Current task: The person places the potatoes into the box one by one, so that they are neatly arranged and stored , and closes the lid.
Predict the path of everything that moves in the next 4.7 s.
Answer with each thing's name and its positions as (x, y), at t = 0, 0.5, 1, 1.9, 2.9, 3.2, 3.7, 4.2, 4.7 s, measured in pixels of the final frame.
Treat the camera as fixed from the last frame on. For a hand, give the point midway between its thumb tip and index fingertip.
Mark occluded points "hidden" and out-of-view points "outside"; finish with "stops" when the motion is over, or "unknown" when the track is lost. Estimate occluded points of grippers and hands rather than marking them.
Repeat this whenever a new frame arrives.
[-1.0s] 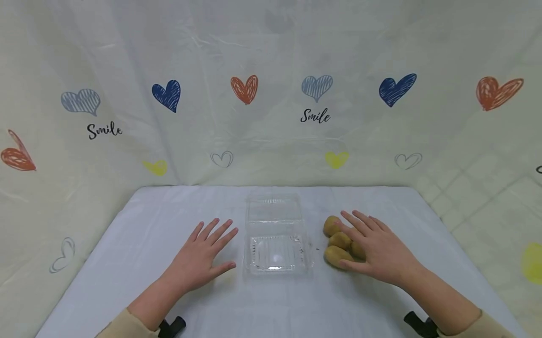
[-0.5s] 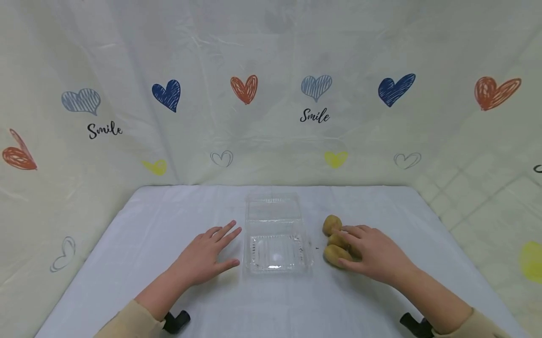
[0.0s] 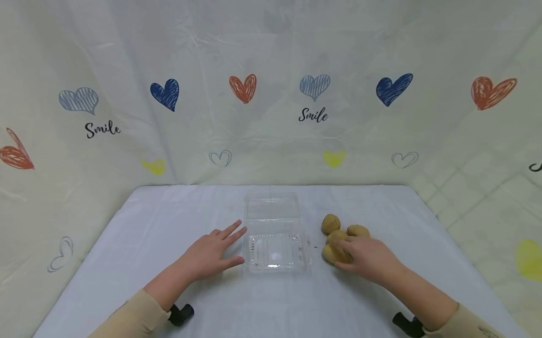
long oval yellow-brown potato: (333, 254) (333, 255) (334, 255) (312, 243) (282, 253) (279, 253) (263, 259) stops
right hand: (341, 258) (338, 257) (338, 257) (315, 244) (290, 254) (288, 254) (272, 260) (268, 258) (274, 247)

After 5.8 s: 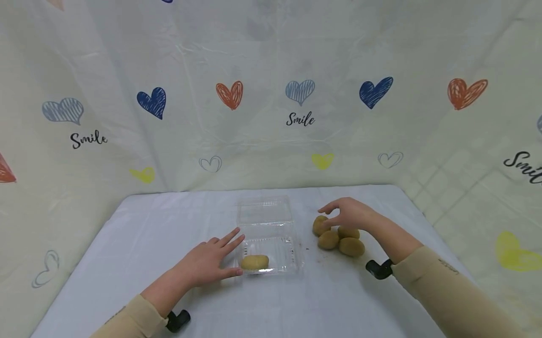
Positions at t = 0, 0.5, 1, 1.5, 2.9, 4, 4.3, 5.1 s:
plump brown potato: (320, 225) (320, 225) (320, 226) (320, 225) (318, 213) (281, 231) (275, 240) (273, 244)
right hand: (327, 220) (325, 221) (323, 225) (323, 224) (321, 213) (284, 234) (278, 242) (278, 243)

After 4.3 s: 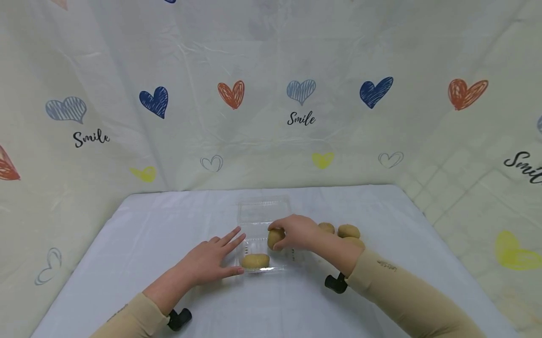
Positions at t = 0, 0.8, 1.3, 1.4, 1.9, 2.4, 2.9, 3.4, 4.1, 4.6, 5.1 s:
plump brown potato: (276, 238) (274, 242) (267, 242) (265, 242) (256, 243) (251, 244) stops
right hand: (279, 241) (279, 242) (272, 241) (270, 241) (261, 242) (256, 244) (259, 237) (273, 227) (322, 222) (329, 226) (327, 230)

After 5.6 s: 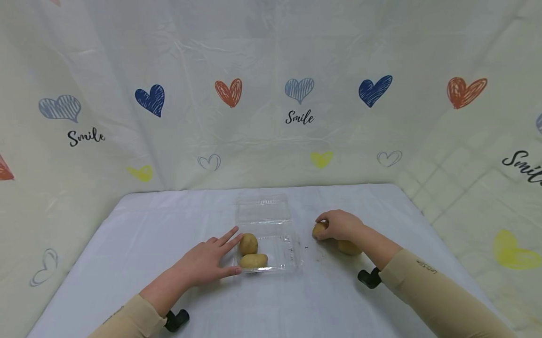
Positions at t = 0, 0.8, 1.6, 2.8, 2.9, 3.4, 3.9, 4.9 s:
small rounded brown potato: (320, 230) (320, 223) (284, 232) (270, 243) (269, 243) stops
right hand: (325, 232) (323, 225) (287, 235) (279, 244) (277, 244) (276, 241) (284, 235) (328, 226)

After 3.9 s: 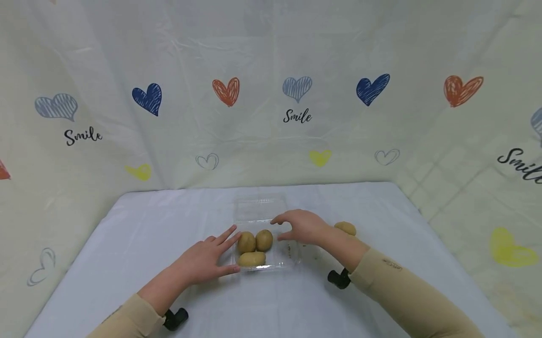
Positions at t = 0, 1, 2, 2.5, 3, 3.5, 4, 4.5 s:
oval yellow-brown potato: (346, 228) (346, 228) (346, 228) (343, 228) (343, 227) (343, 219) (338, 216) (310, 220)
right hand: (282, 233) (326, 224) (350, 226) (349, 227) (348, 226) (348, 219) (343, 217) (313, 223)

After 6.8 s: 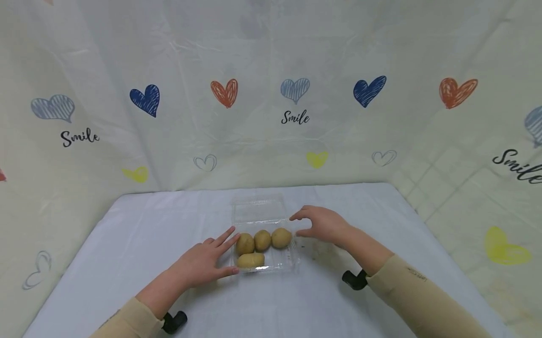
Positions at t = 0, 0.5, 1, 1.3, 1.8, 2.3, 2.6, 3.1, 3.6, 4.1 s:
oval yellow-brown potato: (344, 239) (344, 239) (344, 239) (344, 239) (344, 238) (342, 237) (333, 233) (308, 231) (285, 241) (279, 256)
right hand: (301, 229) (324, 228) (348, 231) (348, 236) (348, 240) (344, 238) (335, 235) (310, 234) (287, 243) (283, 259)

